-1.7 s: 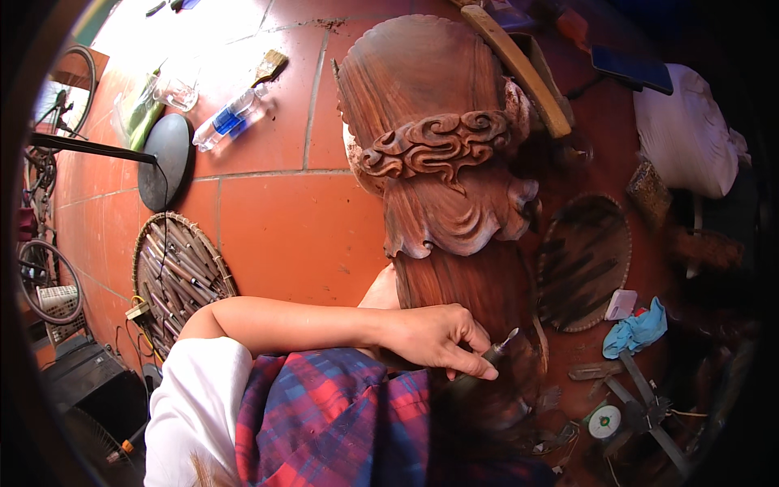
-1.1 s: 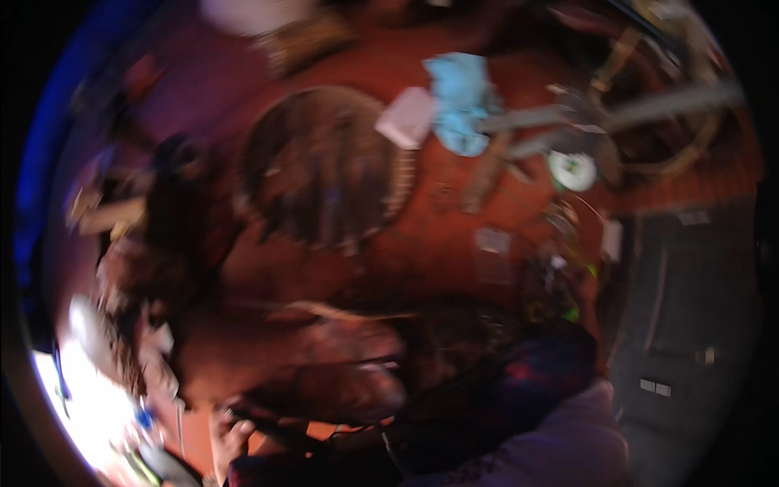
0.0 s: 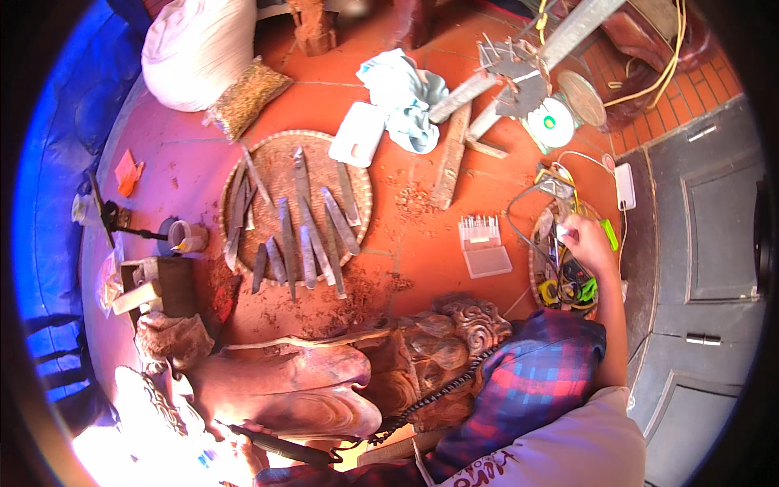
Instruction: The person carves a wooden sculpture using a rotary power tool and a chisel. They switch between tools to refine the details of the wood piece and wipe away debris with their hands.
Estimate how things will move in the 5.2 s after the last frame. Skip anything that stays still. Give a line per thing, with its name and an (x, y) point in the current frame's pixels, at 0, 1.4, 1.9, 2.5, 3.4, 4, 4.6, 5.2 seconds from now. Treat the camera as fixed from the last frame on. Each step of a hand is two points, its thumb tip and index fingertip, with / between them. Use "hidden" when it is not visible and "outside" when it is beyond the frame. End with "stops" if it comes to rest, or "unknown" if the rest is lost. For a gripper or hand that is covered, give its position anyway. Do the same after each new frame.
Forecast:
black rotary carving tool: (282, 447) (463, 156) (450, 177) (455, 191) (466, 180) stops
left hand: (246, 436)/(255, 427) (249, 464)/(242, 403) (251, 457)/(245, 399) (256, 457)/(254, 404) (257, 450)/(254, 402) (265, 440)/(257, 397) (265, 438)/(260, 395) (261, 449)/(252, 406)
right hand: (561, 243)/(570, 234) (478, 170)/(477, 152) (473, 185)/(470, 174) (466, 200)/(474, 181) (470, 177)/(478, 165) (472, 176)/(474, 154) (476, 176)/(478, 152) (483, 184)/(488, 165)

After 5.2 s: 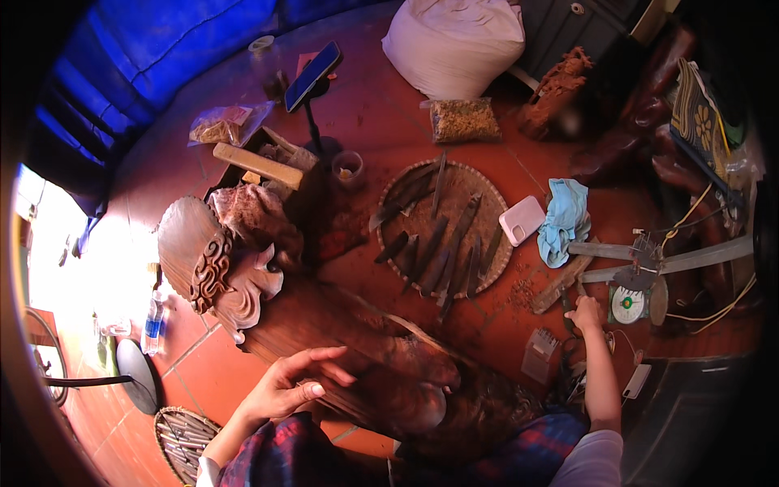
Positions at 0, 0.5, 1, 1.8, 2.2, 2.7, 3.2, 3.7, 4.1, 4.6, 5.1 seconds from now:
carved wooden sculpture: (304, 326) (304, 326) (304, 326) (298, 304) (287, 305) (277, 307) (249, 301) (249, 301) (240, 287) (244, 292) (235, 285)
small metal scraper blade: (581, 290) (486, 269) (457, 257) hidden hidden hidden hidden hidden hidden hidden hidden
dusty pinkish cloth: (256, 213) (256, 213) (256, 213) (256, 213) (256, 213) (256, 213) (256, 213) (248, 206) (261, 217) (250, 227) (251, 231)
wooden tool box: (274, 164) (274, 164) (274, 164) (274, 164) (274, 164) (274, 164) (274, 164) (274, 164) (251, 177) (242, 181) (242, 181)
left hand: (327, 392)/(341, 349) (284, 408)/(301, 364) (234, 359)/(245, 354) (273, 349)/(255, 356) (273, 343)/(252, 348) (256, 347)/(235, 348) (162, 266)/(169, 264) (203, 200)/(213, 190) (237, 218)/(246, 195) (223, 236)/(230, 226) (236, 206)/(246, 212)
right hand: (566, 314)/(577, 304) (484, 271)/(492, 271) (454, 256)/(458, 260) (309, 367)/(327, 307) (311, 367)/(328, 306) (308, 372)/(330, 311) (327, 278)/(333, 264) (286, 185)/(295, 157) (290, 166)/(296, 148) (261, 220)/(253, 210) (279, 250)/(275, 249)

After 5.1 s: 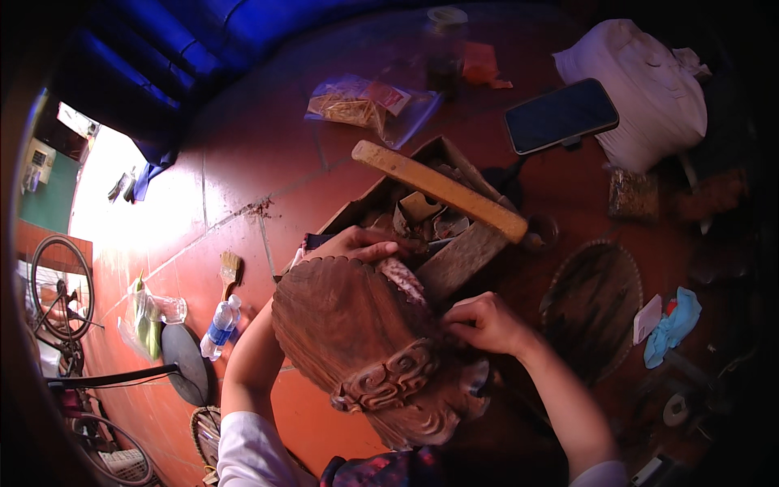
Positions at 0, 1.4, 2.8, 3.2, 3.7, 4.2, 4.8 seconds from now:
carved wooden sculpture: (396, 377) (398, 378) (402, 378) (392, 380) (411, 381) (411, 373) (406, 375)
flat wooden mallet stick: (441, 189) (423, 177) (449, 173) stops
dusty pinkish cloth: (405, 282) (436, 287) (426, 290) (436, 303) (313, 304) (291, 309) hidden
left hand: (397, 251)/(404, 255) (383, 281)/(409, 268) (363, 258)/(362, 241) (317, 291)/(314, 270) (362, 339)/(340, 320) (361, 344)/(340, 322) (358, 349)/(343, 331)
right hand: (451, 330)/(443, 324) (475, 217)/(486, 183) (426, 265)/(428, 262) (429, 264)/(421, 246) (448, 244)/(440, 239) (411, 252)/(413, 245) (392, 252)/(394, 252)

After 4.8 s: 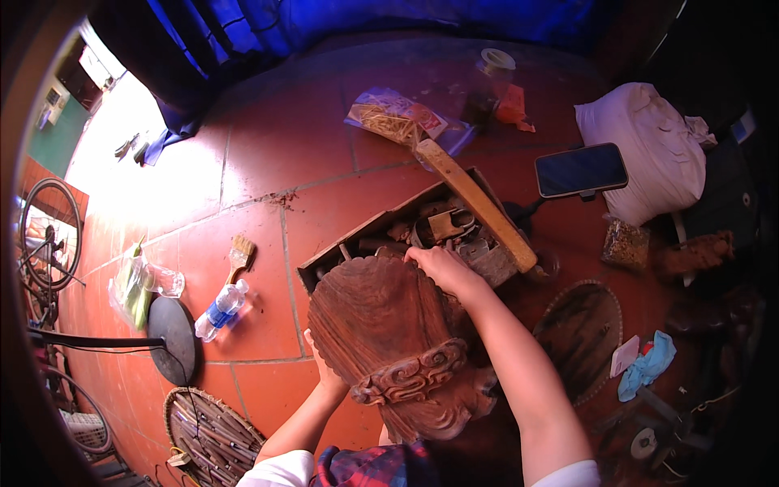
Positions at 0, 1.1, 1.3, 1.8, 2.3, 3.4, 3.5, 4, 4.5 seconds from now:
carved wooden sculpture: (414, 377) (431, 388) (427, 387) (417, 384) (418, 385) (447, 386) stops
small metal scraper blade: hidden hidden hidden hidden hidden (507, 442) (487, 451) (452, 441) (432, 440)
flat wooden mallet stick: (478, 202) (483, 185) (457, 205) (432, 237) stops
wooden tool box: (420, 237) (420, 237) (420, 237) (418, 244) (410, 241) (464, 283) stops
left hand: (363, 350)/(350, 331) (368, 353)/(355, 337) (367, 354)/(354, 338) (362, 356)/(351, 339) (363, 355)/(353, 338) (344, 350)/(333, 338) (353, 373)/(350, 363) (430, 447)/(431, 434) (428, 438)/(430, 417)
right hand: (412, 264)/(412, 265) (504, 229)/(526, 212) (467, 261)/(487, 247) (497, 218)/(492, 218) (493, 216)/(489, 215) (518, 441)/(520, 436) (494, 455)/(497, 452) (453, 441)/(461, 437) (434, 441)/(441, 436)

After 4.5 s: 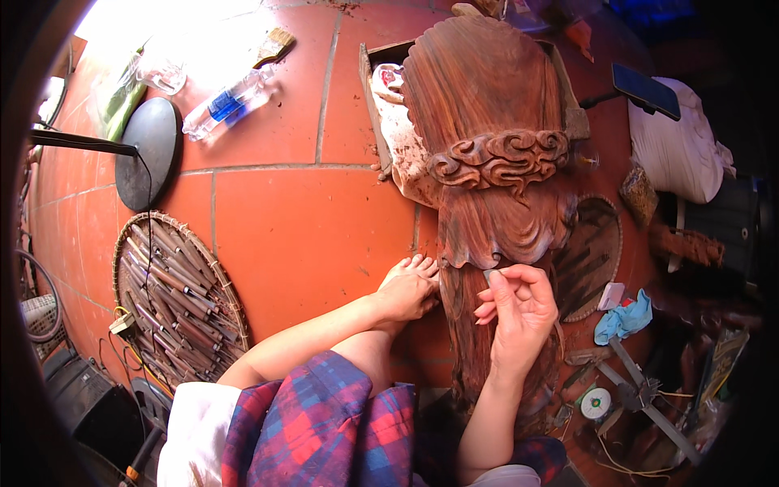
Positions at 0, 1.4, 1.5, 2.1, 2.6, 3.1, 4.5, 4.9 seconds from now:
small metal scraper blade: (491, 275) (522, 271) (492, 275) (525, 283) (468, 266) (481, 251) (482, 243) (515, 266)
right hand: (494, 277)/(502, 272) (514, 272)/(544, 279) (494, 277)/(527, 279) (521, 286)/(537, 282) (480, 269)/(490, 265) (489, 250)/(503, 254) (489, 248)/(505, 251) (523, 271)/(538, 273)

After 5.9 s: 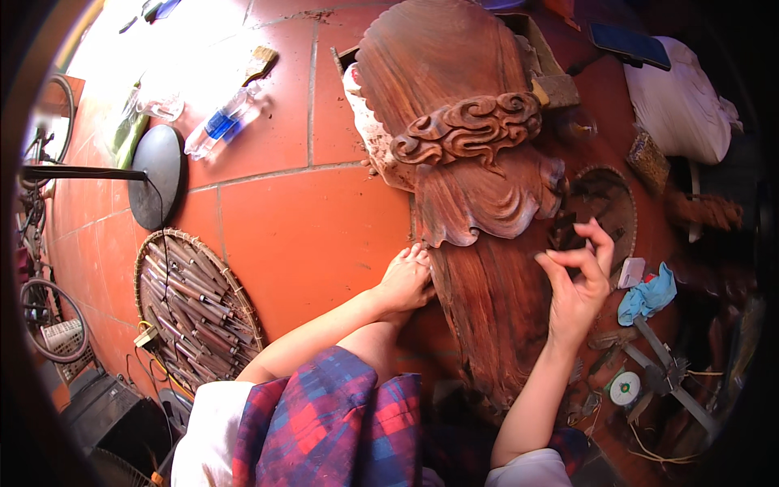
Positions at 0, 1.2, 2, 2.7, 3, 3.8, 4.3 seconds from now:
small metal scraper blade: (540, 256) (433, 237) (480, 220) (481, 251) (506, 246) (457, 247) (469, 223)
right hand: (537, 256)/(554, 256) (440, 239)/(450, 246) (475, 224)/(488, 234) (480, 256)/(497, 265) (497, 248)/(511, 263) (465, 248)/(477, 251) (473, 224)/(493, 234)

